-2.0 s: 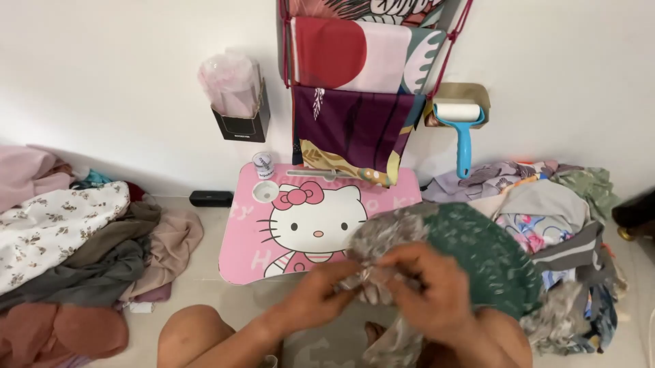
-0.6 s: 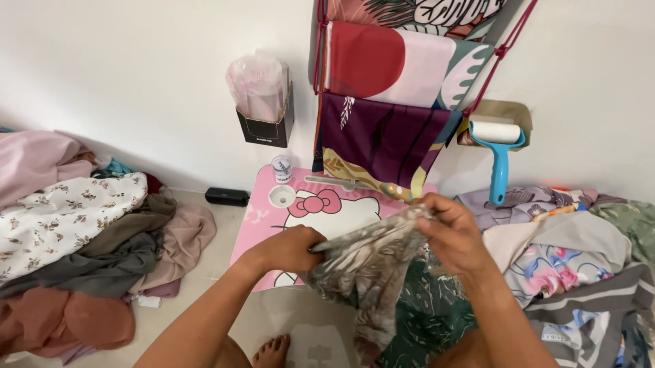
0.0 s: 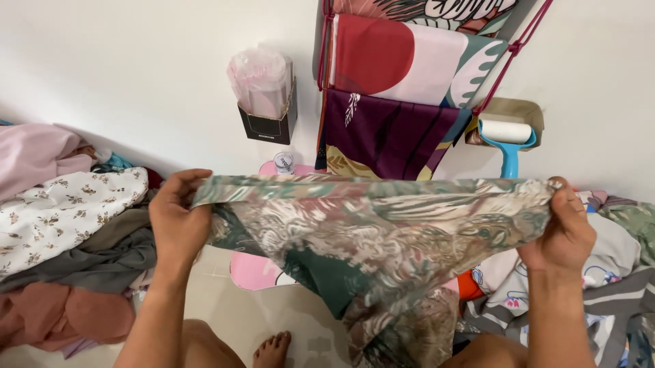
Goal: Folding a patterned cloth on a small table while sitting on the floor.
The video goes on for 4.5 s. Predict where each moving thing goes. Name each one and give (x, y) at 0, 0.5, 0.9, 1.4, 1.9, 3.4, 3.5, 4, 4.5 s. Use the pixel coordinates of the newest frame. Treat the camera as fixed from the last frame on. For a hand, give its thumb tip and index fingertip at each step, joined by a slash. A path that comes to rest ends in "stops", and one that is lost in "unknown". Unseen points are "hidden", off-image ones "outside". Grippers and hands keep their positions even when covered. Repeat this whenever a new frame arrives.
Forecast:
green and brown patterned cloth: (379, 245) (371, 272) (368, 299) (390, 269) (379, 279) (356, 281) (351, 273) (357, 285) (357, 307)
left hand: (207, 198)/(208, 174) (297, 245)/(298, 231) (346, 279)/(347, 265) (309, 232)/(311, 218) (308, 229)/(302, 222) (292, 225)/(303, 206) (289, 218)/(298, 196) (314, 218)/(317, 207) (347, 240)/(349, 225)
right hand: (563, 193)/(545, 190) (448, 205)/(457, 188) (370, 263)/(366, 257) (440, 210)/(445, 206) (429, 232)/(430, 223) (396, 252)/(395, 232) (407, 238)/(408, 221) (399, 236)/(398, 219) (365, 257)/(362, 252)

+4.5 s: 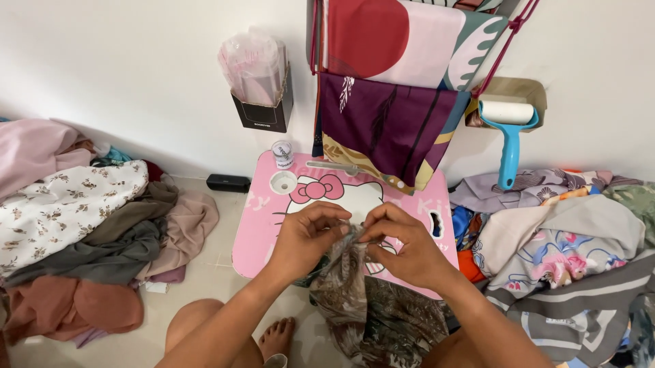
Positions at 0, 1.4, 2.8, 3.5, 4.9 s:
green and brown patterned cloth: (358, 298) (370, 308) (366, 287) (357, 302) (367, 306)
left hand: (346, 231)/(347, 215) (360, 255)/(363, 226) (349, 267)/(354, 246) (363, 244)/(364, 241) (368, 259)/(367, 240)
right hand: (365, 247)/(362, 243) (369, 247)/(372, 242) (401, 211)/(410, 204) (370, 248)/(368, 243) (380, 244)/(380, 239)

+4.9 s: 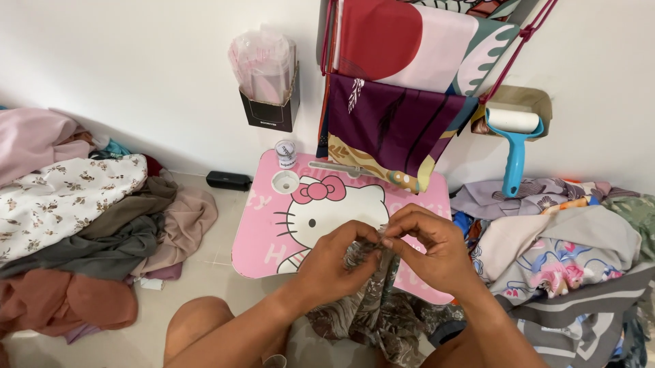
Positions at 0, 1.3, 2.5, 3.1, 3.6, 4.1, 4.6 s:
green and brown patterned cloth: (374, 307) (386, 300) (373, 288) (386, 284) (407, 282) (404, 273) (404, 269)
left hand: (375, 260)/(375, 241) (369, 271)/(376, 271) (349, 247)/(361, 231) (357, 271)/(362, 262) (355, 277)/(358, 273) (356, 258)/(359, 253) (348, 248)/(357, 237)
right hand: (387, 246)/(388, 240) (439, 237)/(441, 226) (454, 227)/(467, 220) (455, 223)/(467, 218) (522, 200)/(540, 195) (536, 193)/(555, 189) (536, 194)/(554, 193)

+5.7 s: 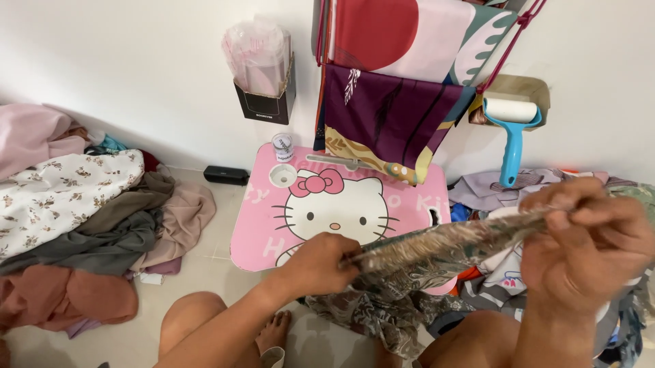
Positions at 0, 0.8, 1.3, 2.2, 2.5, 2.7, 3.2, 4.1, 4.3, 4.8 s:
green and brown patterned cloth: (404, 276) (428, 250) (395, 249) (357, 271) (365, 267) (378, 270) (404, 256) (395, 262) (392, 249) (424, 250)
left hand: (350, 269)/(355, 266) (314, 238)/(317, 229) (315, 229)/(320, 217) (338, 238)/(349, 228) (340, 245)/(347, 240) (346, 257)/(351, 247) (362, 252)/(366, 253) (367, 258)/(359, 258) (338, 220)/(333, 224) (351, 248)/(347, 246)
right hand: (559, 216)/(583, 217) outside/(649, 167) (563, 191)/(572, 183) (379, 243)/(378, 239) (404, 237)/(401, 236) (411, 241)/(413, 236) (457, 228)/(467, 223) (435, 222)/(437, 212) (466, 223)/(478, 215) (529, 209)/(547, 202)

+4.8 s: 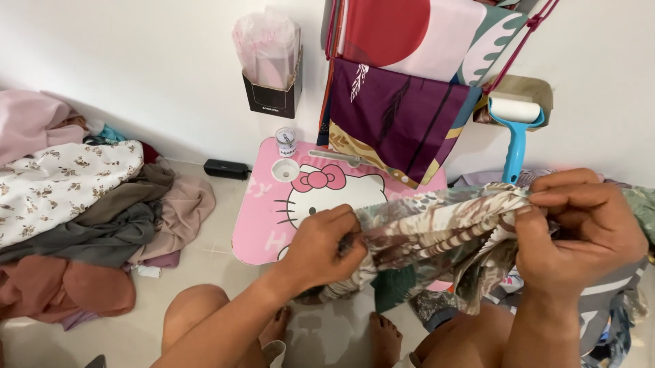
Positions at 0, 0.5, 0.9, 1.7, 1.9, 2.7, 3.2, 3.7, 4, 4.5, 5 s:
green and brown patterned cloth: (430, 245) (430, 260) (443, 266) (421, 248) (408, 247) (431, 253) (412, 235) (403, 248) (381, 247) (386, 265) (360, 273)
left hand: (357, 242)/(353, 240) (399, 267)/(400, 244) (372, 271)/(376, 252) (325, 249)/(310, 234) (329, 240)/(317, 240) (336, 274)/(343, 258) (411, 273)/(400, 233) (377, 251)/(377, 239) (341, 252)/(331, 247) (343, 275)/(340, 247) (377, 230)/(382, 229)
right hand: (534, 207)/(552, 201) (485, 222)/(500, 219) (544, 233)/(547, 228) (606, 210)/(617, 196) (589, 212)/(595, 198) (527, 213)/(530, 198) (440, 184)/(447, 179) (453, 186)/(459, 179) (461, 186)/(467, 178) (449, 219)/(447, 177) (394, 221)/(395, 196)

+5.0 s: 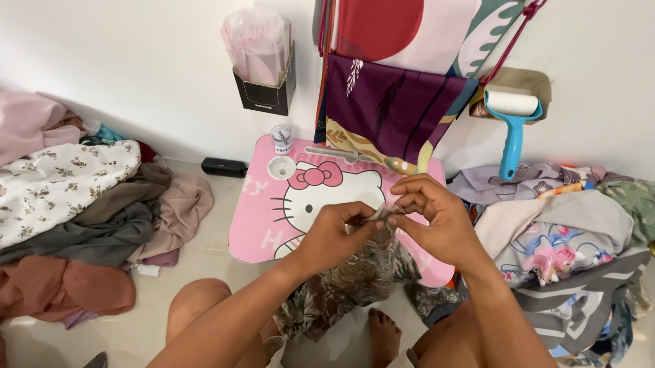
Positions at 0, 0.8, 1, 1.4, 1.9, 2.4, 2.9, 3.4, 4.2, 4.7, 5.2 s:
green and brown patterned cloth: (358, 271) (351, 267) (350, 267) (350, 267) (346, 268) (343, 257) (341, 247) (339, 255) (334, 266) (270, 213) (333, 245)
left hand: (375, 227)/(380, 226) (375, 223)/(372, 217) (373, 224)/(365, 216) (373, 219)/(370, 215) (371, 199)/(365, 205) (264, 145)/(269, 156) (75, 156)/(96, 178) (305, 179)/(293, 166) (374, 195)/(372, 183) (109, 111)/(111, 141) (241, 162)/(233, 159)
right hand: (392, 218)/(393, 192) (391, 207)/(390, 201) (390, 208)/(389, 204) (387, 210)/(386, 206) (373, 215)/(377, 210) (501, 182)/(505, 173) (597, 193)/(614, 174) (461, 202)/(453, 176) (363, 234)/(371, 223) (389, 236)/(389, 231) (443, 197)/(430, 184)

